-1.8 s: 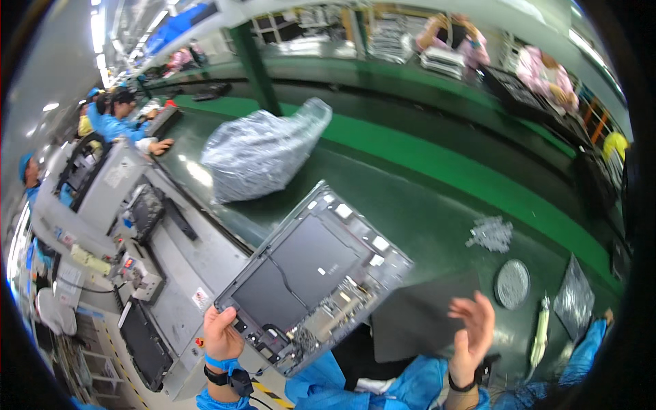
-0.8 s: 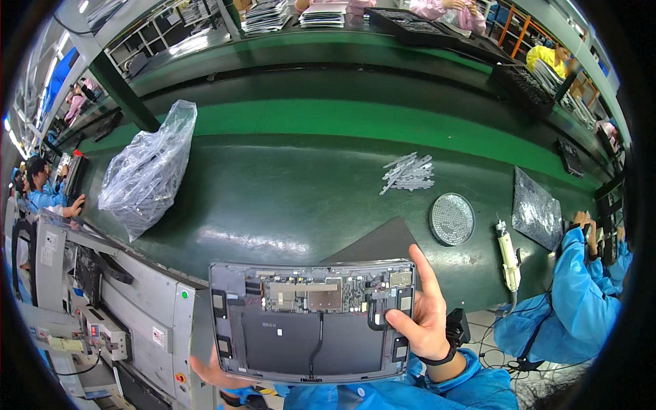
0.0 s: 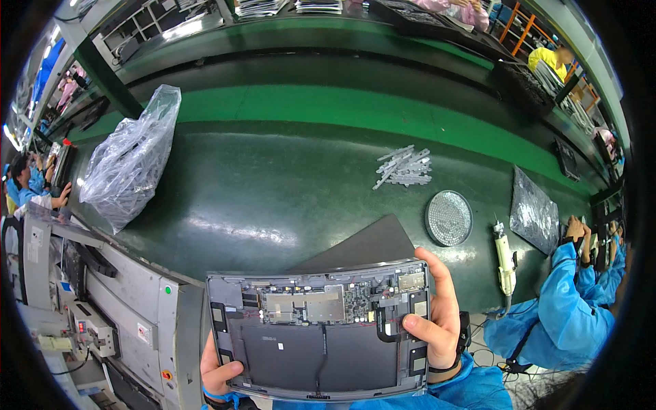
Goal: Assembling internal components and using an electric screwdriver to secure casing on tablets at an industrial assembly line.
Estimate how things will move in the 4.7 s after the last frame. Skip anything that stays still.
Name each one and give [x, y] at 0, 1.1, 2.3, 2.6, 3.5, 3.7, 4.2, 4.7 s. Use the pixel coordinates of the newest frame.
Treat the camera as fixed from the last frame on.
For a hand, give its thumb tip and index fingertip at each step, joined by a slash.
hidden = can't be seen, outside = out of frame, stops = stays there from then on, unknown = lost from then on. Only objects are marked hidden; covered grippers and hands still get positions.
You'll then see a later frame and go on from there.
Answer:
open tablet chassis with battery and circuit board: [319, 330] [318, 331] [318, 340] [321, 337] [334, 310] [331, 314] [327, 324] [330, 335]
cream electric screwdriver: [504, 261] [504, 261] [504, 261] [504, 261] [504, 261] [501, 260] [522, 279] [533, 263]
left hand: [239, 366]/[232, 315] [250, 380]/[233, 324] [216, 372]/[229, 325] [205, 368]/[229, 319] [250, 336]/[265, 300] [243, 339]/[257, 299] [240, 353]/[254, 310] [253, 373]/[259, 322]
right hand: [406, 317]/[422, 249] [412, 302]/[416, 239] [425, 294]/[413, 237] [433, 282]/[413, 234] [504, 311]/[503, 299] [514, 305]/[510, 294] [554, 319]/[554, 305] [534, 245]/[526, 234]

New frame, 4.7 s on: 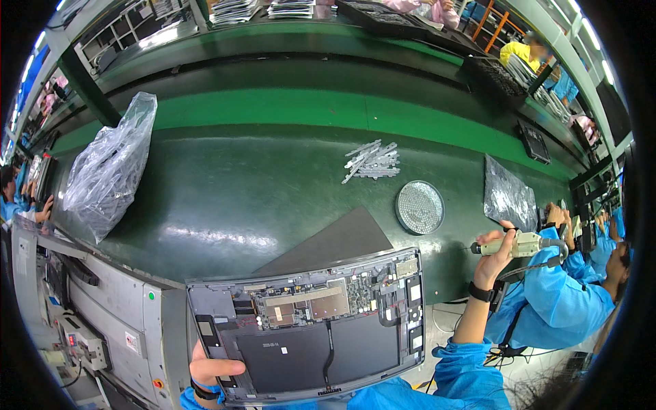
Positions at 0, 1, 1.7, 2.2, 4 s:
open tablet chassis with battery and circuit board: [310, 327] [304, 330] [305, 325] [300, 326] [262, 333]
cream electric screwdriver: [511, 245] outside [108, 409] [115, 404] [494, 273]
left hand: [237, 369]/[239, 318] [306, 369]/[293, 322] [316, 369]/[306, 324] [320, 371]/[314, 329] [274, 366]/[265, 319]
right hand: [511, 228]/[502, 218] [476, 409]/[487, 373] outside/[410, 408] outside/[404, 399] [509, 261]/[512, 250]

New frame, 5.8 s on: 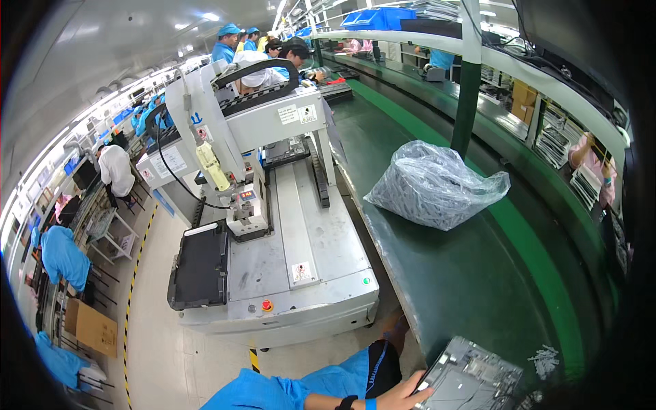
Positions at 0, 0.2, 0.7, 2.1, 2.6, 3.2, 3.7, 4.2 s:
open tablet chassis with battery and circuit board: [469, 381] [492, 345] [550, 264] [543, 232] stops
left hand: [434, 389]/[439, 371] [463, 337]/[468, 331] [453, 325]/[456, 314] [451, 312]/[454, 300] [450, 314]/[453, 303] [452, 315]/[454, 306] [450, 314]/[452, 306] [433, 314]/[438, 306]
right hand: outside [517, 385]/[518, 374] [567, 294]/[563, 295] [487, 284]/[502, 267] [485, 289]/[498, 272] [485, 292]/[498, 275] [479, 294]/[492, 278] [463, 302]/[480, 283]

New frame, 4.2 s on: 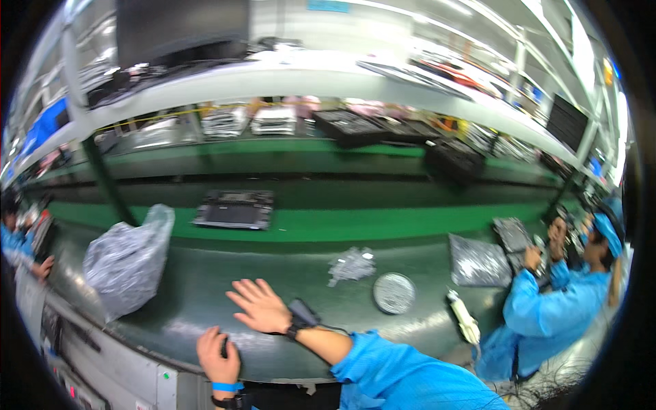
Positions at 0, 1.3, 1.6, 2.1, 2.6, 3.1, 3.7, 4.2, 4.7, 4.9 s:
left hand: [230, 346]/[225, 339] [244, 339]/[240, 334] [238, 337]/[235, 334] [196, 273]/[198, 268] [195, 267]/[200, 260] [191, 271]/[200, 270] [187, 271]/[195, 270] [233, 268]/[236, 268] [235, 275]/[238, 274] [237, 276]/[240, 274]
right hand: [238, 316]/[232, 292] [258, 313]/[250, 291] [258, 310]/[249, 288] [253, 308]/[245, 293] [230, 333]/[229, 314] [226, 344]/[232, 327] [226, 350]/[229, 332] [280, 269]/[278, 269] [269, 277]/[269, 277] [261, 287]/[264, 283]

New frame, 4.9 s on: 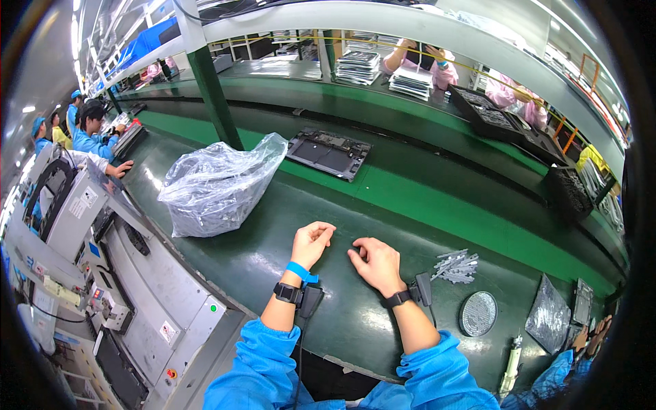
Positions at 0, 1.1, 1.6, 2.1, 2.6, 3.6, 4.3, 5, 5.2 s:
left hand: [332, 230]/[335, 229] [326, 233]/[329, 231] [339, 241]/[342, 238] [338, 240]/[340, 237] [336, 239]/[339, 234] [346, 233]/[347, 230] stops
right hand: [354, 251]/[359, 246] [332, 258]/[336, 247] [342, 262]/[348, 240] [338, 260]/[344, 238] [337, 262]/[341, 242] [347, 257]/[347, 237] unknown

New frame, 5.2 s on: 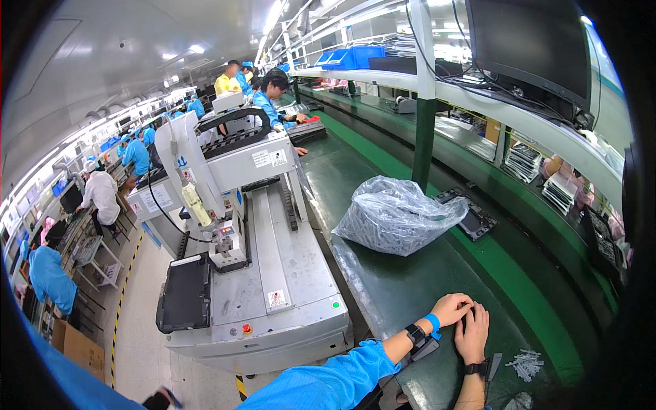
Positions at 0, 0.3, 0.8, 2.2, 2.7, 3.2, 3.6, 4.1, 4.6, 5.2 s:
left hand: [469, 306]/[470, 304] [469, 306]/[470, 304] [470, 307]/[471, 304] [333, 328]/[334, 306] stops

